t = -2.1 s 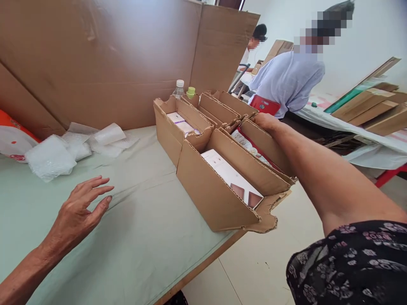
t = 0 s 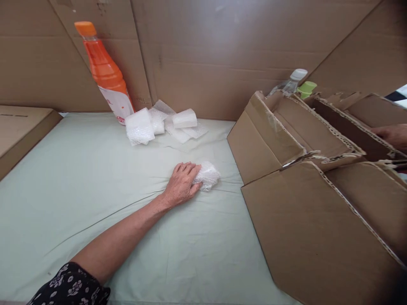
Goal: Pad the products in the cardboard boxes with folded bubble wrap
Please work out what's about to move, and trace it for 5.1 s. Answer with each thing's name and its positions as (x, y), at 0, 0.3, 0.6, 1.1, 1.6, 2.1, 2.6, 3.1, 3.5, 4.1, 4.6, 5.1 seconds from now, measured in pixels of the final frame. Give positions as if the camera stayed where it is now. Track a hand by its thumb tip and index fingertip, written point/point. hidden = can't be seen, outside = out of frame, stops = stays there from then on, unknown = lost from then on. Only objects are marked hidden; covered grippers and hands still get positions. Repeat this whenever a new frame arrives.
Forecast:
cardboard box with white product carton: (331, 233) (331, 233) (331, 233) (331, 233) (331, 233) (331, 233) (331, 233) (331, 233) (331, 233) (144, 229) (152, 214) (137, 198)
crumpled bubble wrap wad: (207, 175) (207, 176) (209, 174) (209, 181) (121, 167) (154, 98) (150, 103) stops
small folded bubble wrap piece: hidden hidden hidden (221, 81) (166, 122) stops
left hand: (200, 182)/(201, 168) (199, 182)/(201, 168) (200, 181)/(201, 168) (194, 187)/(201, 175) (105, 175)/(106, 156) (152, 128)/(145, 108) (124, 201)/(130, 185) (138, 275)/(152, 251) outside/(159, 295) (55, 296)/(51, 251) (71, 269)/(76, 235) outside/(87, 303)

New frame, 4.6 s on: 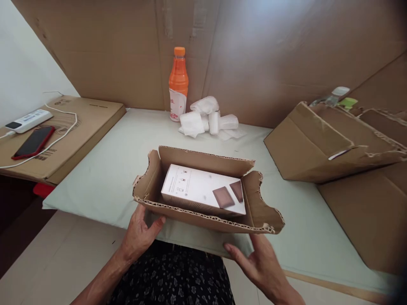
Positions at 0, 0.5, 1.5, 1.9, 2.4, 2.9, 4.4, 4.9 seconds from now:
cardboard box with white product carton: (203, 193) (190, 178) (175, 173) (158, 141) (158, 134) hidden (160, 130) (160, 130)
bubble wrap sheet: (191, 124) (191, 124) (191, 124) (191, 124) (191, 124) (222, 149) (209, 185) (209, 181)
left hand: (162, 213)/(156, 194) (175, 259)/(179, 235) (164, 225)/(147, 200) (149, 157)/(137, 149) (153, 151)/(142, 145) unknown
right hand: (229, 237)/(232, 220) (216, 172)/(213, 162) (216, 169)/(209, 163) (188, 177)/(192, 156) (203, 141)/(202, 137) (248, 155)/(246, 156) (224, 167)/(223, 157) (215, 218)/(207, 212)

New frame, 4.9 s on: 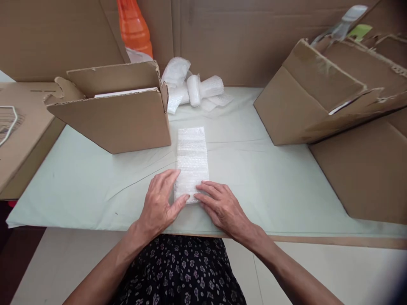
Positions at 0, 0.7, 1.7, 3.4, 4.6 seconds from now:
cardboard box with white product carton: (118, 110) (118, 110) (118, 110) (114, 106) (99, 104)
bubble wrap sheet: (192, 164) (190, 176) (182, 186) hidden (69, 97)
left hand: (185, 193)/(183, 173) (181, 207)/(184, 191) (169, 189)/(168, 175) (79, 119)/(70, 110) (88, 130)/(43, 105)
right hand: (203, 201)/(194, 197) (201, 205)/(193, 199) (192, 200)/(187, 191) unknown

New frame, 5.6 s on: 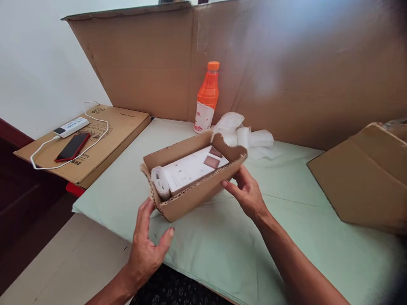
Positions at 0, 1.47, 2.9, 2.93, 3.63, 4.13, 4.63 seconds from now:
cardboard box with white product carton: (192, 174) (109, 112) (164, 116) stops
cardboard box with purple tissue packs: (362, 180) (362, 180) (362, 180) (362, 180) (300, 208) (266, 223) (216, 163)
left hand: (169, 225)/(151, 196) (121, 130)/(92, 114) (195, 195)/(196, 184) (199, 197)/(199, 186) unknown
right hand: (220, 180)/(222, 166) (156, 168)/(153, 157) (305, 170)/(304, 151) (329, 169)/(336, 150) outside (298, 261)/(303, 278) (244, 207)/(243, 185)

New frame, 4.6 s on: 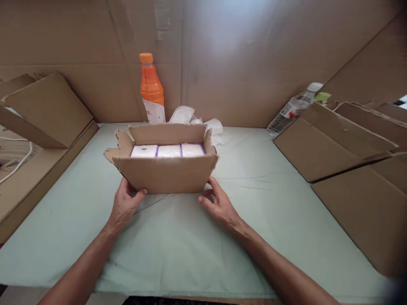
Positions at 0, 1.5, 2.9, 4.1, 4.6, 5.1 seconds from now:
curled bubble wrap strip: (214, 126) (228, 206) (246, 131) (246, 131) (246, 131) (220, 122)
left hand: (147, 189)/(140, 180) (156, 227)/(145, 204) (192, 207)/(198, 208) (198, 228)/(202, 228) (212, 207)/(220, 200) (212, 207)/(219, 203)
right hand: (202, 197)/(200, 174) (253, 231)/(242, 221) (225, 141)/(221, 133) (308, 228)/(297, 225) (255, 139)/(259, 134) (219, 136)/(215, 134)

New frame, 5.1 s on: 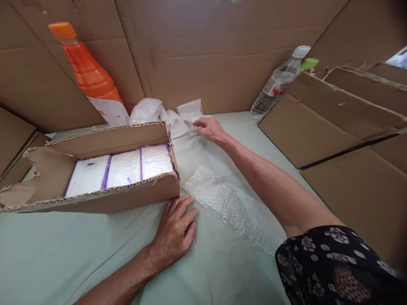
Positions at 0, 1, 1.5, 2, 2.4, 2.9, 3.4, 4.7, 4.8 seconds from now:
cardboard box with purple tissue packs: (108, 174) (108, 174) (125, 167) (123, 161) stops
long bubble wrap strip: (232, 208) (181, 258) (180, 255) (170, 250) (178, 251) (170, 259) (126, 205) (102, 151) (102, 151)
left hand: (191, 219)/(200, 213) (143, 259)/(140, 225) (107, 196)/(104, 185) (132, 251)/(146, 239) (130, 244)/(135, 229) (117, 265)/(113, 224) (4, 264)/(26, 238) (4, 151)/(17, 157) (30, 197)/(29, 176)
right hand: (194, 128)/(191, 125) (167, 227)/(168, 223) (170, 184)/(173, 174) (173, 245)/(161, 235) (246, 244)/(240, 225) (219, 240)/(220, 212) (204, 215)/(195, 188) (159, 90)/(167, 112) (203, 134)/(204, 128)

